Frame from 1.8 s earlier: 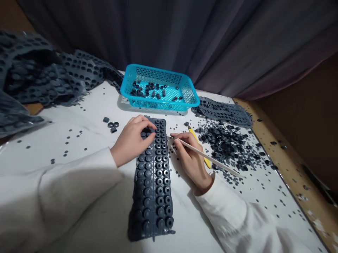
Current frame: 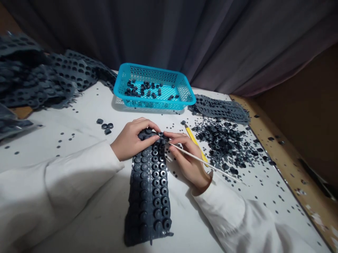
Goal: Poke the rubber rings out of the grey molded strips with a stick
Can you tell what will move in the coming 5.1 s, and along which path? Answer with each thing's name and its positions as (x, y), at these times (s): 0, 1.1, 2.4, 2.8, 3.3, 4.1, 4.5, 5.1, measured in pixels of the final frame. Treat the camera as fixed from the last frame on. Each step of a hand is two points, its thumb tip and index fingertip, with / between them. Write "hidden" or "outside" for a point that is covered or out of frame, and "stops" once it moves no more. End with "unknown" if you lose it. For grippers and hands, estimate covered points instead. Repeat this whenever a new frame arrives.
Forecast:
thin pale stick: (205, 162) (199, 168) (203, 166) (203, 168) (203, 169) (204, 166) (203, 165) (207, 166)
left hand: (158, 135)/(159, 133) (158, 132)/(160, 133) (159, 142)/(159, 142) (160, 142)/(159, 143) (160, 143)/(159, 144) (159, 143)/(159, 142) (158, 142)/(162, 137) (145, 122)/(147, 119)
right hand: (171, 147)/(169, 145) (165, 150)/(162, 149) (169, 149)/(168, 148) (170, 149)/(168, 149) (171, 149)/(168, 149) (173, 143)/(171, 141) (176, 142)/(174, 140) (178, 141)/(176, 141)

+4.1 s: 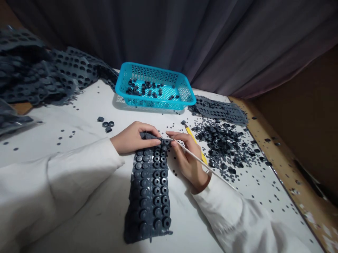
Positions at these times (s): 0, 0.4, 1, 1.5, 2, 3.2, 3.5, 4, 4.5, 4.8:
thin pale stick: (204, 164) (203, 164) (207, 165) (209, 153) (209, 156) (223, 220) (222, 222) (216, 226) (214, 239) (216, 246)
grey molded rubber strip with rings: (150, 179) (150, 178) (150, 174) stops
left hand: (160, 142)/(160, 141) (159, 141)/(163, 136) (146, 121)/(148, 118) (147, 123)/(154, 111) (153, 129)/(157, 124) (151, 191)/(152, 189) (152, 191)/(155, 189) (153, 190)/(154, 190) stops
right hand: (174, 142)/(172, 140) (176, 141)/(174, 139) (178, 140)/(177, 140) (175, 139)/(174, 144) (173, 140)/(173, 143) (172, 201)/(173, 204) (172, 202)/(173, 206) (168, 206)/(166, 208) stops

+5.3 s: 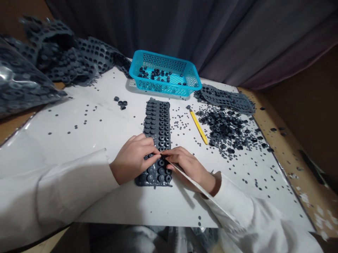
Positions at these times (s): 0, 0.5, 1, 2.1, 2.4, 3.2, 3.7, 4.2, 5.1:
thin pale stick: (204, 192) (210, 174) (212, 196) (203, 210) (200, 204) (215, 201) (210, 220) (217, 187) (199, 211)
left hand: (159, 153)/(158, 157) (158, 156)/(158, 156) (155, 171)/(154, 170) (153, 172)/(153, 169) (155, 174)/(153, 170) (154, 184)/(156, 188) (154, 187)/(157, 190) (153, 187)/(159, 190) (147, 180)/(146, 170)
right hand: (169, 167)/(167, 164) (176, 160)/(176, 156) (172, 187)/(170, 183) (168, 175)/(166, 179) (171, 170)/(166, 169) (173, 194)/(172, 192) (169, 187)/(171, 190) (186, 153)/(184, 152) (161, 195)/(159, 195)

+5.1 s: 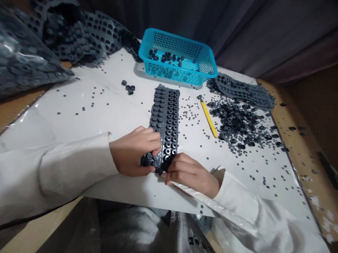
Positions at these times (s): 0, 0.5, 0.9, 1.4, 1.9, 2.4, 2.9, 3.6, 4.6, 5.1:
thin pale stick: (205, 200) (206, 209) (204, 214) (197, 211) (217, 172) (214, 181) (212, 180) (210, 176) (212, 197) (208, 198)
left hand: (153, 166)/(152, 157) (153, 167)/(153, 156) (152, 165)/(154, 154) (153, 166)/(155, 153) (152, 170)/(152, 153) (151, 165)/(153, 162) (154, 160)/(152, 162) (154, 158)/(151, 161) (154, 157)/(151, 160) (156, 159)/(151, 163)
right hand: (167, 182)/(164, 181) (163, 177)/(162, 175) (162, 174)/(163, 178) (162, 174)/(163, 177) (189, 141)/(188, 139) (172, 169)/(170, 167) (169, 174)/(166, 172) (168, 168)/(165, 165) (166, 173)/(162, 170) (167, 168)/(161, 166)

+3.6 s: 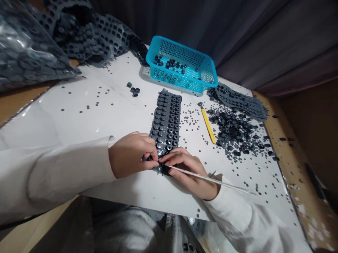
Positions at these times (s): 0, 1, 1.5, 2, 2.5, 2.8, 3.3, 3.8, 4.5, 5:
thin pale stick: (210, 180) (211, 200) (207, 201) (211, 186) (209, 186) (205, 204) (194, 200) (208, 174) (209, 172) (198, 182)
left hand: (155, 160)/(152, 163) (155, 159)/(152, 162) (157, 161)/(151, 165) (149, 166)/(152, 164) (148, 158)/(150, 158) (154, 165)/(155, 151) (154, 170)/(163, 130) (154, 170)/(163, 129) (154, 171)/(164, 132) (154, 170)/(163, 128)
right hand: (170, 171)/(167, 168) (167, 176)/(163, 172) (168, 171)/(162, 168) (174, 168)/(170, 164) (170, 172)/(167, 169) (165, 175)/(161, 170) (167, 162)/(161, 160) (166, 165)/(165, 161) (173, 150)/(170, 147) (165, 156)/(162, 154)

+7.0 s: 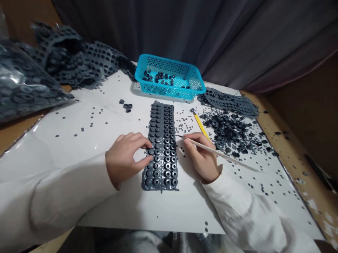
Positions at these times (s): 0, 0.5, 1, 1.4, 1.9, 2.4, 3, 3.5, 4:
thin pale stick: (220, 154) (203, 162) (203, 167) (201, 173) (203, 172) (201, 174) (202, 176) (206, 173) (203, 172)
left hand: (150, 152)/(150, 150) (155, 151)/(157, 151) (156, 150)/(157, 152) (157, 149)/(157, 152) (157, 149)/(156, 152) (157, 149)/(157, 152) (157, 150)/(156, 152) (153, 155)/(154, 156) (155, 150)/(156, 151)
right hand: (185, 139)/(184, 139) (167, 157)/(167, 156) (167, 158)/(165, 157) (166, 159)/(164, 158) (168, 157)/(166, 156) (167, 159)/(163, 159) (170, 155)/(166, 156) (170, 162)/(170, 160) (167, 161)/(165, 160)

